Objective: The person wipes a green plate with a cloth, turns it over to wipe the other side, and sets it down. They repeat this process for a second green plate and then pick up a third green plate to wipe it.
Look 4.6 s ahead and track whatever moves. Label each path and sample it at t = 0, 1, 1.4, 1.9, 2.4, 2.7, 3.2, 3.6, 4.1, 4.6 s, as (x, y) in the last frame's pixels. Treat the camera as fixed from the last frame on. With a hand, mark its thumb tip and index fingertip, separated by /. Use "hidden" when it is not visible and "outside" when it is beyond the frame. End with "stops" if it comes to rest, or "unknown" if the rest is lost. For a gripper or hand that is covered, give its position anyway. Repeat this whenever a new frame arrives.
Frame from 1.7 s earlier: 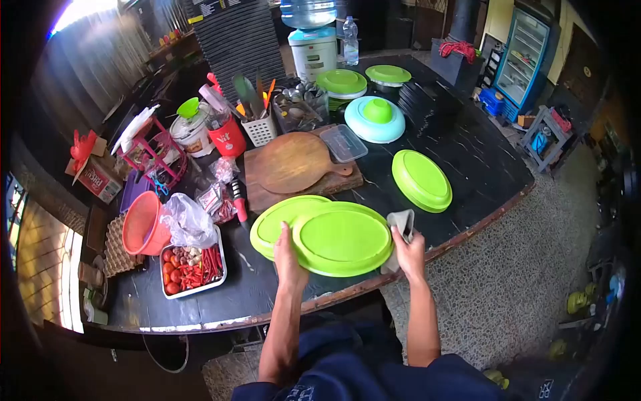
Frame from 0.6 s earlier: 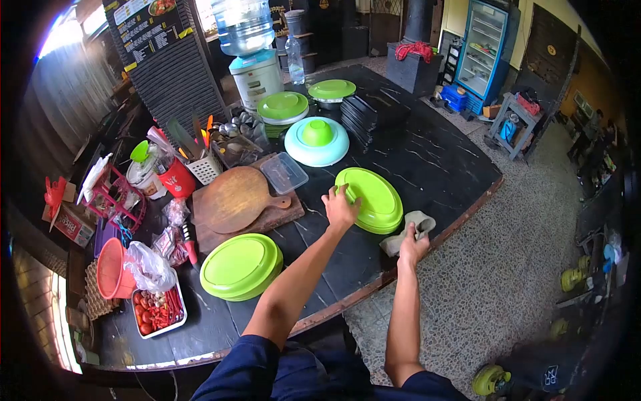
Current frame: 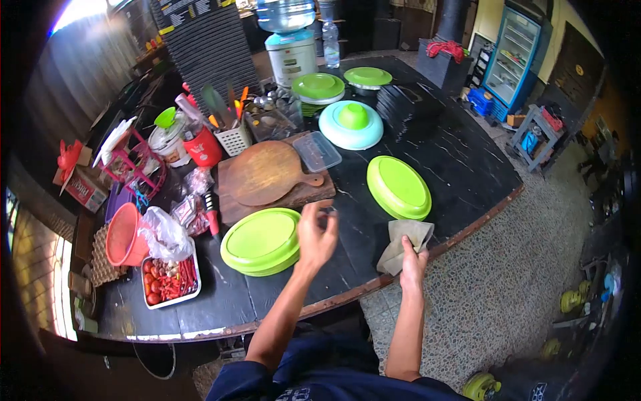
green oval plate: (261, 239) (265, 237) (262, 234) (261, 246) (288, 247) (266, 236) (263, 245) (264, 243) (250, 246) (265, 247)
grey cloth: (404, 244) (313, 232) (315, 233) (309, 234) (240, 272) (249, 278) (277, 235) (238, 284) (279, 244) (239, 281)
left hand: (334, 215)/(330, 204) (228, 251)/(219, 249) (221, 251)/(209, 246) (194, 255)/(215, 244) (216, 257)/(233, 250) (198, 259)/(218, 246) (198, 261)/(219, 246) (196, 266)/(220, 254) (185, 267)/(205, 250) (195, 265)/(219, 256)
right hand: (407, 235)/(411, 236) (308, 226)/(310, 221) (311, 228)/(315, 223) (305, 239)/(306, 223) (234, 282)/(217, 265) (248, 295)/(231, 284) (291, 245)/(276, 222) (241, 299)/(217, 281) (295, 254)/(280, 230) (240, 296)/(213, 281)

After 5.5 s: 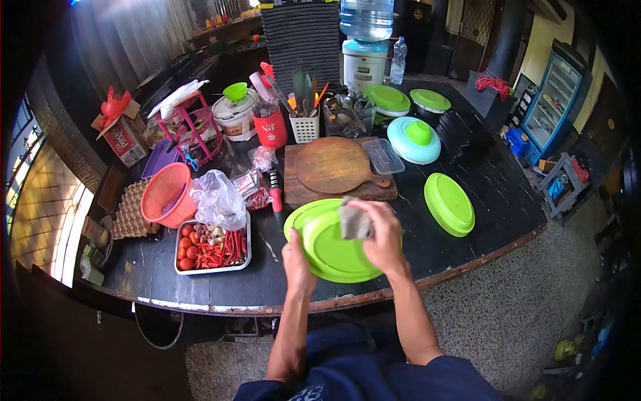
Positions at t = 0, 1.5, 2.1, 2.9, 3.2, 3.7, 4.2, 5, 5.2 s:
green oval plate: (348, 245) (356, 242) (329, 228) (331, 245) (331, 254) (333, 245) (328, 243) (328, 257) (336, 255)
grey cloth: (355, 220) (328, 249) (362, 244) (409, 246) (415, 246) (365, 226) (326, 276) (357, 291) (344, 298)
left hand: (290, 227)/(313, 222) (289, 237)/(308, 233) (262, 235)/(284, 220) (263, 233)/(287, 229) (272, 250)/(292, 235) (290, 235)/(304, 221) (272, 235)/(286, 221) (269, 236)/(281, 226) (278, 236)/(289, 227)
right hand: (360, 226)/(355, 202) (318, 264)/(304, 243) (357, 245)/(369, 226) (391, 236)/(396, 229) (404, 233)/(403, 227) (367, 233)/(364, 208) (329, 285)/(309, 266) (360, 294)/(353, 277) (347, 296)/(338, 283)

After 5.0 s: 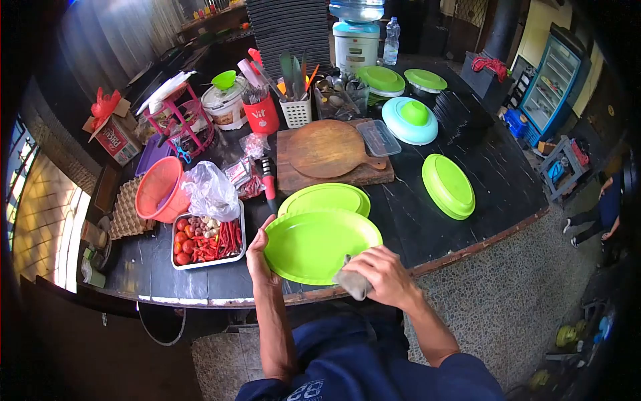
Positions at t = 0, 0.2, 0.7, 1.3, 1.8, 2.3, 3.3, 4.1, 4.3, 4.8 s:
green oval plate: (322, 246) (331, 243) (340, 261) (348, 213) (431, 210) (453, 183) stops
grey cloth: (354, 281) (340, 288) (373, 256) (395, 269) (459, 252) (461, 227) (413, 221) (321, 180) (303, 125) (334, 264)
left hand: (260, 226)/(273, 215) (269, 226)/(282, 215) (296, 232)/(311, 236) (282, 223)/(301, 215) (392, 194)/(394, 188) (435, 179)/(427, 171) (409, 228)/(410, 212) (253, 168)/(246, 162) (229, 102)/(224, 99) (274, 257)/(274, 263)
right hand: (357, 283)/(349, 267) (342, 287)/(333, 273) (361, 261)/(363, 239) (396, 257)/(395, 255) (464, 241)/(462, 238) (468, 212)/(467, 213) (425, 212)/(411, 219) (387, 140)/(389, 131) (393, 63)/(381, 53) (396, 231)/(398, 238)

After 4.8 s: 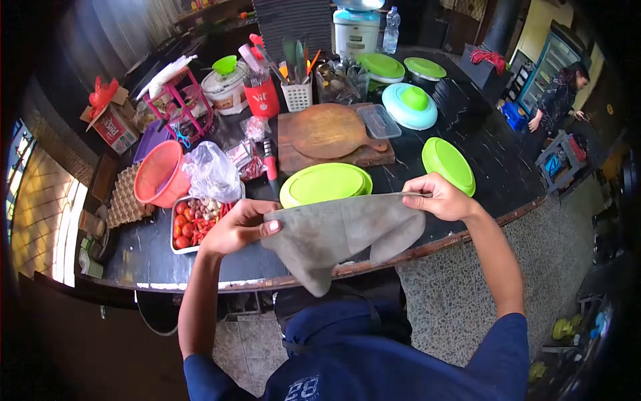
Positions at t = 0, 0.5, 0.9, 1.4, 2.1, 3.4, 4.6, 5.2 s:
grey cloth: (343, 234) (343, 226) (359, 211) (337, 236) (339, 145) (327, 192) (297, 220) (316, 221)
left hand: (282, 225)/(281, 233) (263, 214)/(293, 205) (334, 244)/(357, 215) (307, 214)/(332, 206) (293, 188)/(298, 177) (265, 179)/(262, 170) (254, 182)/(254, 185) (255, 220)/(265, 222)
right hand: (403, 201)/(404, 209) (383, 197)/(373, 182) (368, 166)/(354, 169) (381, 229)/(352, 217) (384, 186)/(389, 132) (386, 158)/(384, 149) (332, 232)/(333, 222) (377, 213)/(374, 216)

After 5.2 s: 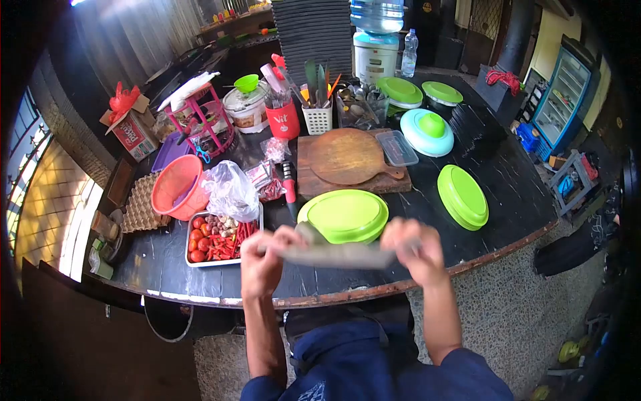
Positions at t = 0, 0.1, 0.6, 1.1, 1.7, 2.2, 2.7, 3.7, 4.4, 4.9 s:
grey cloth: (335, 253) (351, 304) (362, 280) (350, 261) (345, 245) (340, 243) (346, 240) (345, 240) (352, 243) (350, 309)
left hand: (276, 248)/(286, 250) (265, 316)/(285, 308) (364, 272)/(345, 243) (345, 246)/(331, 239) (332, 227)/(337, 215) (328, 223)/(337, 217) (320, 212)/(335, 208) (333, 232)/(331, 220) (345, 248)/(344, 229) (329, 287)/(344, 256)
right hand: (393, 247)/(390, 250) (427, 309)/(414, 304) (362, 265)/(347, 221) (358, 249)/(357, 193) (356, 224)/(358, 208) (344, 225)/(350, 216) (345, 221)/(351, 211) (362, 231)/(352, 222) (364, 239)/(357, 221) (387, 279)/(377, 273)

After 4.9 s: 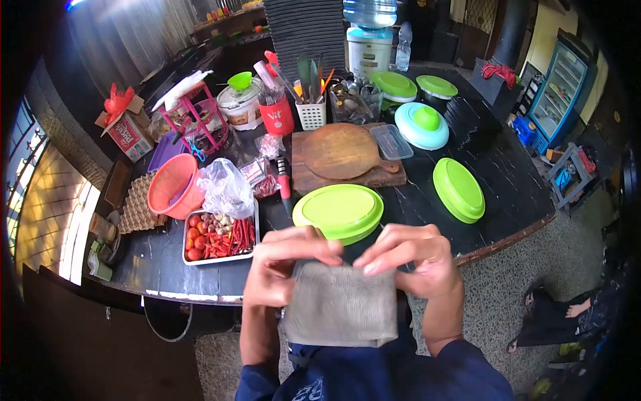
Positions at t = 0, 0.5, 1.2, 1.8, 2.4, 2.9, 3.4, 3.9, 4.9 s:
green oval plate: (338, 212) (338, 212) (338, 212) (371, 198) (367, 187) (391, 170) (395, 146) (363, 157) (424, 120)
grey cloth: (343, 304) (355, 250) (390, 237) (384, 199) (370, 204) (377, 211) (346, 229) (403, 208) (352, 246)
left hand: (321, 282)/(335, 249) (322, 249)/(335, 240) (304, 210)/(289, 212) (308, 213)/(301, 215) (308, 213)/(292, 210) (303, 202)/(313, 200) (305, 212)/(320, 207) (295, 216)/(311, 212) (291, 216)/(316, 207)
right hand: (380, 273)/(368, 266) (389, 239)/(374, 212) (397, 239)/(391, 227) (383, 207)/(385, 185) (370, 220)/(367, 198) (378, 223)/(378, 202) (352, 242)/(346, 221) (404, 211)/(404, 201) (352, 264)/(346, 252)

